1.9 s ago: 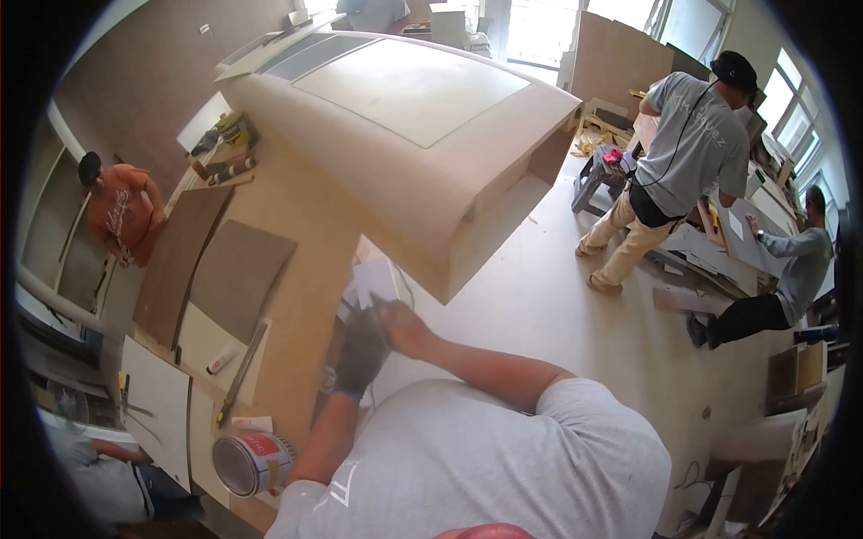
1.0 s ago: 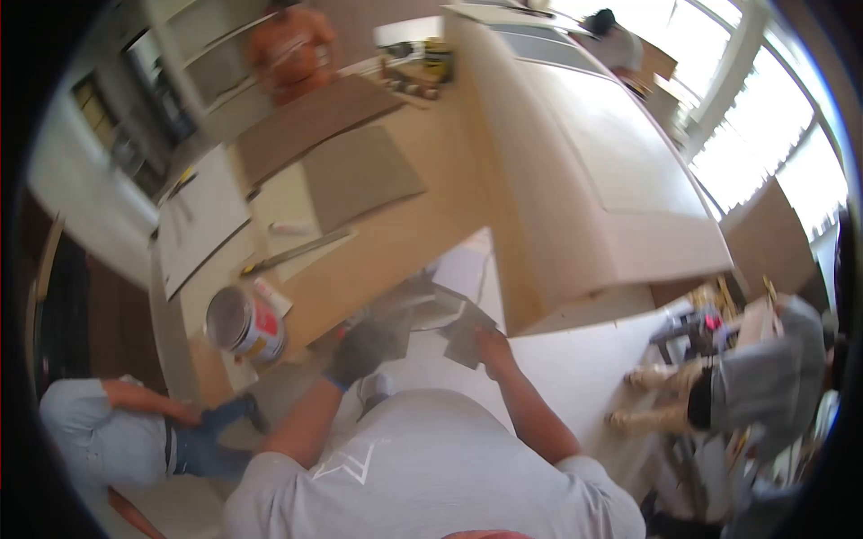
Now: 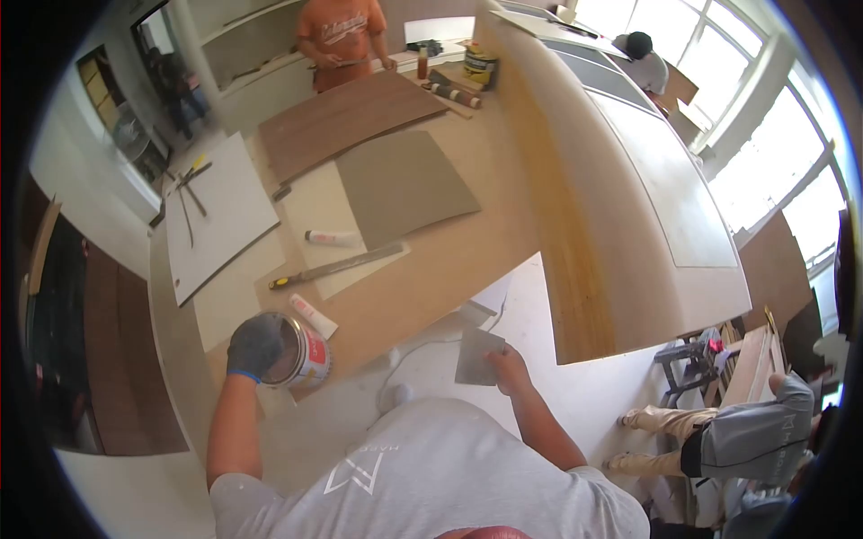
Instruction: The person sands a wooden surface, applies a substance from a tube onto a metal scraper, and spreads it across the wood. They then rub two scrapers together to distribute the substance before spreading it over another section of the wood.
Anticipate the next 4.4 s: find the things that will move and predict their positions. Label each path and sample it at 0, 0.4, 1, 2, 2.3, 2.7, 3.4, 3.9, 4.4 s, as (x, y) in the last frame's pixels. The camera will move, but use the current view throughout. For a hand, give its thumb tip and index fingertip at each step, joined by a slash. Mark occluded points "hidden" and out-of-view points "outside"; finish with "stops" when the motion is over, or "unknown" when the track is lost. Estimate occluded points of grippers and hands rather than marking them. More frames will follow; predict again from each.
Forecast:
square metal scraper: (479, 357) (504, 372) (501, 370) (458, 349) (387, 321) (417, 308) (443, 308) (404, 321) (401, 322)
thin metal scraper: hidden hidden hidden (232, 338) (301, 342) (390, 341) (401, 349) (346, 358) (359, 365)
left hand: (274, 329)/(273, 328) (284, 344)/(281, 339) (283, 350)/(283, 345) (224, 355)/(225, 335) (314, 364)/(315, 342) (375, 372)/(387, 349) (376, 367)/(386, 342) (346, 373)/(333, 345) (352, 388)/(357, 365)
right hand: (487, 358)/(486, 346) (520, 367)/(519, 363) (520, 359)/(511, 357) (470, 337)/(458, 332) (403, 308)/(387, 304) (428, 304)/(414, 298) (461, 301)/(438, 294) (420, 311)/(408, 306) (416, 311)/(404, 305)

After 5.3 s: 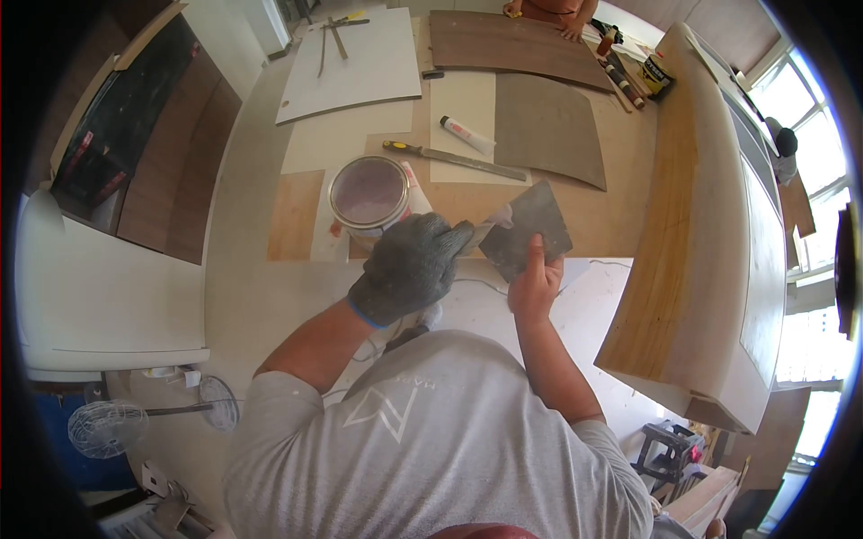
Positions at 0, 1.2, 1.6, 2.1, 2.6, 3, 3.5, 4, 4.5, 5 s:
square metal scraper: (525, 230) (559, 259) (541, 252) (526, 253) (525, 262) (522, 273) (517, 263) (579, 271) (590, 279) (589, 276)
thin metal scraper: (471, 240) (297, 253) (306, 247) (317, 240) (328, 233) (342, 255) (467, 262) (537, 267) (567, 273) (557, 259)
left hand: (449, 254)/(462, 237) (292, 261)/(293, 256) (301, 278)/(300, 269) (296, 292)/(298, 286) (318, 241)/(321, 237) (334, 258)/(343, 255) (450, 269)/(482, 250) (512, 292)/(542, 260) (534, 295)/(561, 269) (538, 279)/(564, 258)
right hand: (539, 237)/(538, 224) (577, 259)/(565, 248) (558, 251)/(546, 242) (546, 250)/(534, 241) (546, 260)/(533, 251) (541, 271)/(527, 260) (539, 260)/(521, 244) (587, 283)/(581, 264) (595, 290)/(592, 270) (600, 283)/(593, 266)

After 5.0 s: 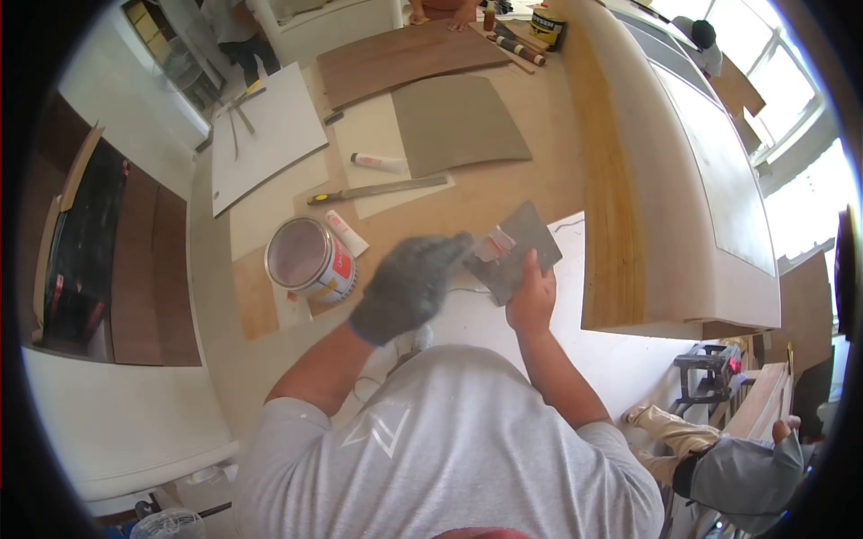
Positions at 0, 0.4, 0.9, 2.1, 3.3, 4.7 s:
square metal scraper: (514, 252) (515, 248) (537, 235) (558, 250) (576, 258) (547, 228)
thin metal scraper: (460, 252) (461, 244) (501, 252) (520, 263) (549, 250) (495, 254)
left hand: (450, 278)/(467, 249) (439, 270)/(466, 243) (474, 266)/(501, 240) (513, 255)/(527, 228) (535, 278)/(564, 249) (483, 271)/(501, 249)
right hand: (527, 254)/(516, 241) (544, 245)/(520, 231) (551, 239)/(533, 231) (580, 251)/(574, 239) (577, 272)/(578, 249) (549, 237)/(558, 221)

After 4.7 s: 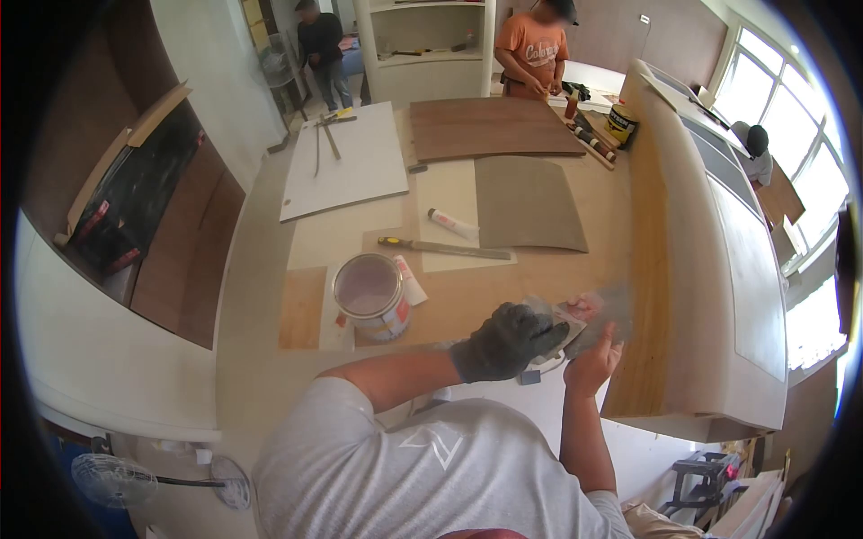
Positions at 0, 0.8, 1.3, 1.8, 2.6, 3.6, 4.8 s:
square metal scraper: (600, 318) (540, 358) (579, 328) (606, 330) (608, 340) (639, 351) (657, 359)
thin metal scraper: (557, 331) (517, 338) (543, 318) (570, 329) (578, 333) (594, 344) (601, 330)
left hand: (543, 344)/(563, 329) (526, 326)/(525, 314) (532, 329)/(542, 311) (548, 345)/(575, 322) (561, 345)/(584, 327) (568, 342)/(598, 337) (595, 331)/(599, 317)
right hand: (601, 326)/(609, 314) (562, 340)/(543, 329) (599, 330)/(592, 318) (605, 340)/(605, 323) (609, 350)/(613, 333) (647, 365)/(649, 355) (677, 367)/(671, 353)

